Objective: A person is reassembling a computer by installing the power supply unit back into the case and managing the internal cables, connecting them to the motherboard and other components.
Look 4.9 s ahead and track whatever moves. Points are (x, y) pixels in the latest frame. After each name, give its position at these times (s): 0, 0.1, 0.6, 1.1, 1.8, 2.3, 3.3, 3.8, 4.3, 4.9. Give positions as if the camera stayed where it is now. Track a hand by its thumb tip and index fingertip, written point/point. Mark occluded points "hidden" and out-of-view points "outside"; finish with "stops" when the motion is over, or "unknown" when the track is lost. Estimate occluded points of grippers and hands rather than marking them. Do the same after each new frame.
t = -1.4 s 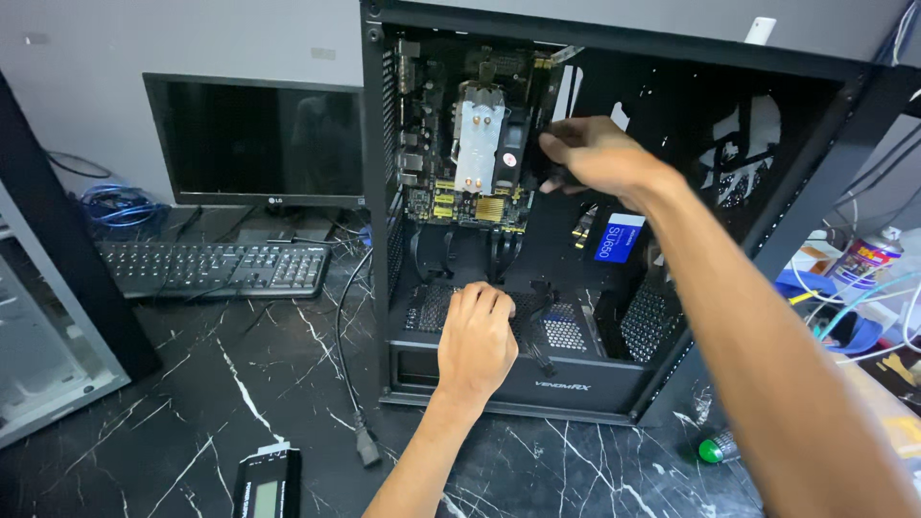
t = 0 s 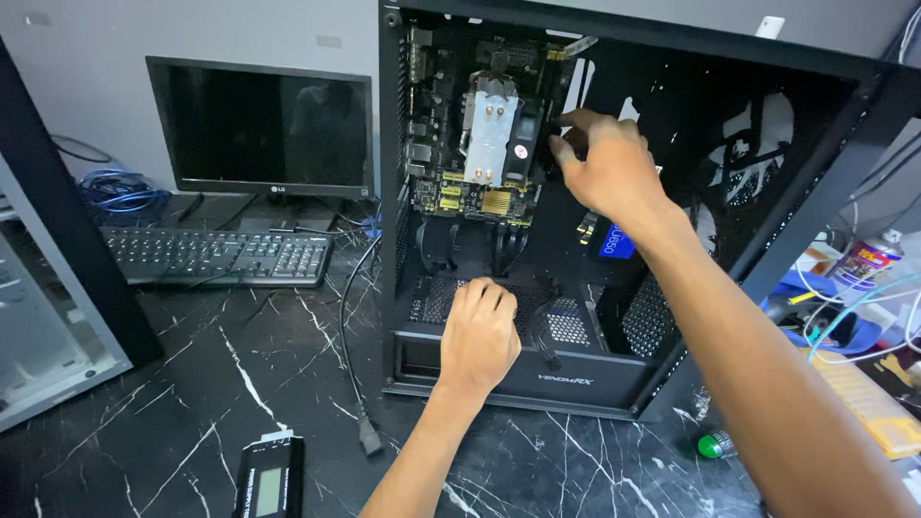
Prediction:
left hand: (502, 313)/(508, 318) (502, 314)/(507, 318) (500, 316)/(506, 324) (502, 319)/(509, 313) (505, 317)/(509, 316) (509, 318)/(511, 317) (502, 320)/(508, 317) (428, 199)/(376, 164) (406, 203)/(391, 136) (406, 184)/(391, 136)
right hand: (556, 150)/(561, 130) (552, 164)/(560, 127) (551, 182)/(562, 135) (539, 182)/(562, 138) (543, 182)/(562, 129) (551, 180)/(562, 131) (551, 283)/(542, 273) (513, 256)/(515, 232) (454, 113)/(488, 118) (469, 128)/(468, 148)

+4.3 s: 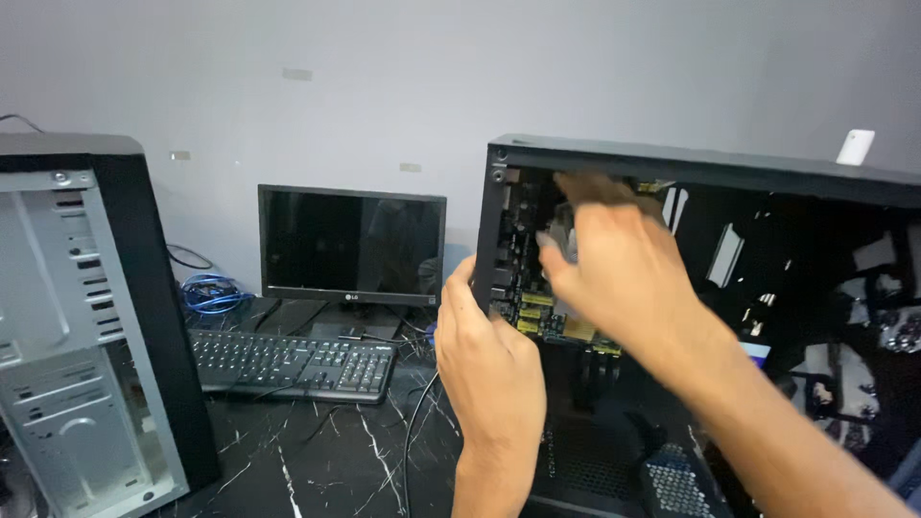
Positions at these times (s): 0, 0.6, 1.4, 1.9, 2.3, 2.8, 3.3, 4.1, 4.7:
black CPU power cable connector: hidden hidden hidden hidden hidden (566, 197) (560, 202) (549, 210) (560, 204)
left hand: (492, 338)/(480, 269) (493, 318)/(480, 268) (494, 326)/(476, 268) (493, 326)/(476, 269) (509, 327)/(511, 307) (541, 337)/(537, 223) (564, 240)/(550, 192) (549, 235)/(548, 203) (559, 227)/(550, 201)
right hand: (545, 245)/(581, 249) (555, 254)/(552, 273) (557, 229)/(534, 193) (568, 214)/(553, 207) (560, 222)/(549, 247) (601, 221)/(596, 226) (562, 225)/(561, 230) (560, 217)/(551, 197) (574, 220)/(564, 200)

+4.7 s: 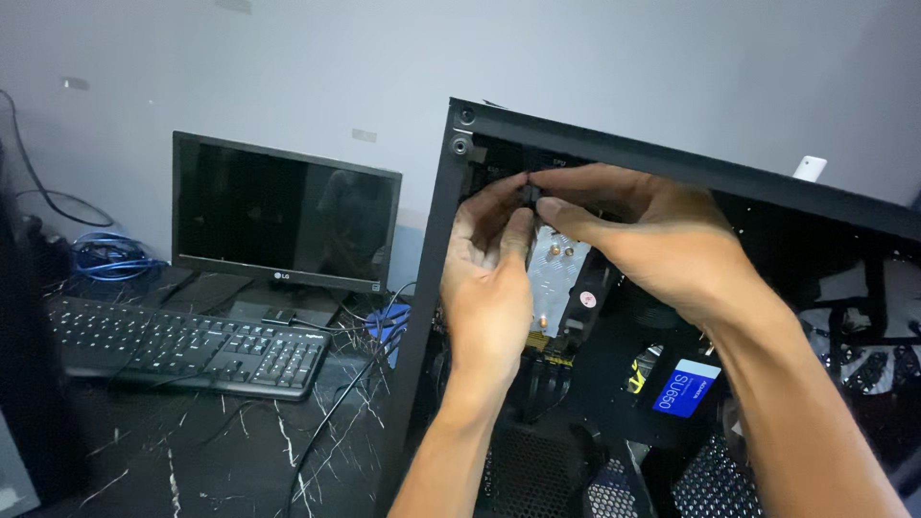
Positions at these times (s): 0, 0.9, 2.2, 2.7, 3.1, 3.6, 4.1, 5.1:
right hand: (545, 214)/(534, 188) (537, 215)/(532, 193) (530, 208)/(531, 193) (533, 206)/(532, 184) (533, 203)/(528, 187) (530, 203)/(522, 194) (511, 215)/(525, 191) (511, 216)/(525, 200)

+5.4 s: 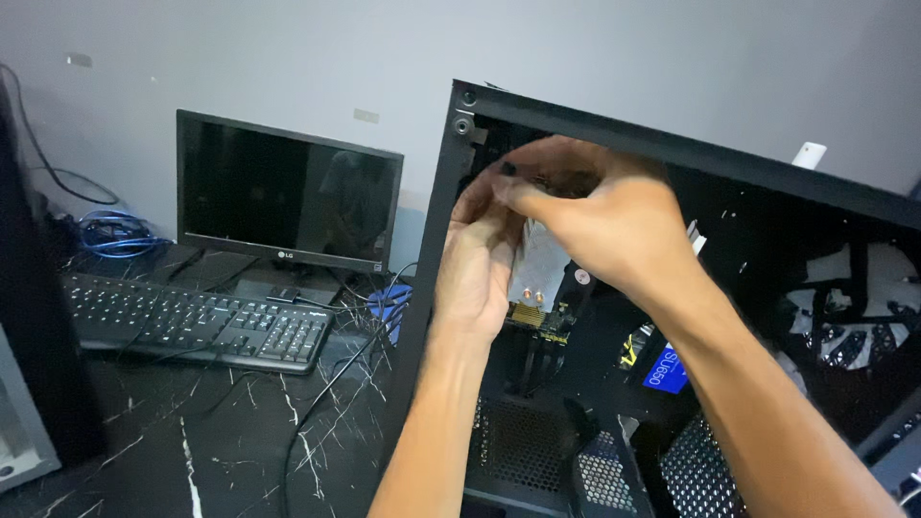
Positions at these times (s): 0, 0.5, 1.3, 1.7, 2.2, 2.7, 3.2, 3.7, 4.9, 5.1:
black CPU power cable connector: (509, 171) (523, 167) (523, 174) (518, 173) (521, 170) (520, 171) (525, 169) (532, 160) (531, 166) (526, 166)
left hand: (509, 212)/(502, 175) (509, 194)/(506, 165) (506, 191)/(514, 181) (506, 190)/(511, 188) (513, 210)/(517, 186) (511, 227)/(510, 158) (512, 222)/(507, 149) (518, 216)/(510, 141) (520, 221)/(518, 148) (516, 222)/(516, 149)
right hand: (500, 194)/(503, 181) (558, 187)/(515, 152) (547, 181)/(530, 172) (532, 179)/(531, 176) (540, 179)/(546, 180) (528, 172)/(535, 173) (528, 173)/(532, 164) (528, 169)/(534, 152) (532, 189)/(538, 156) (531, 183)/(532, 164)

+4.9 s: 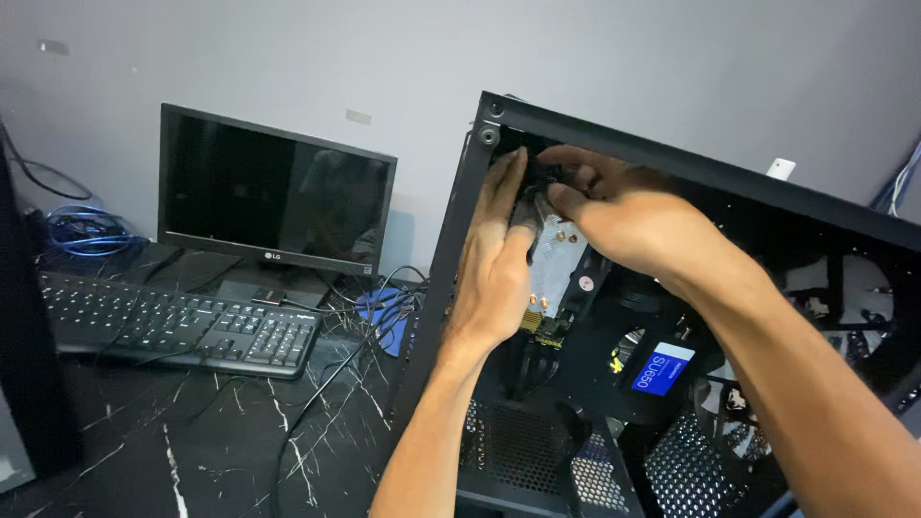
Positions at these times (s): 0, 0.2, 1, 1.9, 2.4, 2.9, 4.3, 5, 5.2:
black CPU power cable connector: (538, 174) (532, 174) (520, 168) (524, 180) (524, 170) (520, 163) (520, 168) (520, 163) (524, 159)
left hand: (527, 227)/(526, 156) (522, 228)/(523, 157) (531, 168)/(524, 140) (511, 202)/(526, 166) (530, 166)/(521, 152) (527, 162)/(517, 153) (531, 164)/(531, 146) (519, 149)/(536, 156) (550, 134)/(524, 162)
right hand: (541, 196)/(543, 164) (539, 191)/(536, 171) (529, 186)/(550, 200) (527, 194)/(557, 211) (499, 187)/(540, 212) (494, 168)/(543, 199) (530, 163)/(575, 196) (521, 173)/(536, 221) (550, 229)/(558, 237)

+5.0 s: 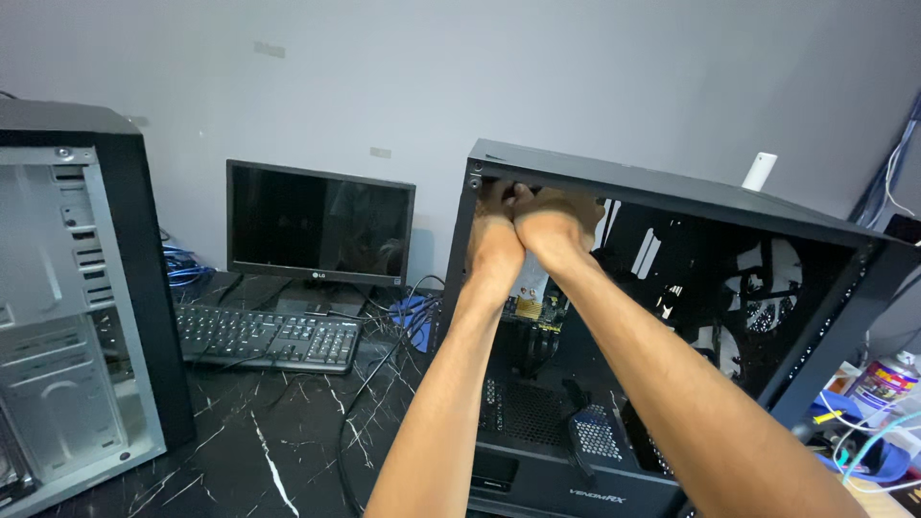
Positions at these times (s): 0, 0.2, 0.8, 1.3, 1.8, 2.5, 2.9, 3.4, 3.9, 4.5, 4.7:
left hand: (507, 184)/(522, 187) (529, 172)/(514, 191) (525, 177)/(534, 182) (507, 224)/(511, 178) (513, 246)/(520, 193) (518, 220)/(510, 190) (605, 243)/(514, 198) (600, 221)/(545, 207) (527, 229)/(516, 197) (535, 182)/(530, 173) (537, 177)/(536, 168)
right hand: (513, 200)/(528, 237) (541, 243)/(550, 248) (522, 203)/(546, 215) (511, 197)/(536, 227) (495, 213)/(523, 224) (585, 231)/(569, 225) (618, 200)/(593, 178) (622, 198)/(592, 178) (621, 197)/(591, 176) (599, 208)/(590, 191) (603, 201)/(591, 190)

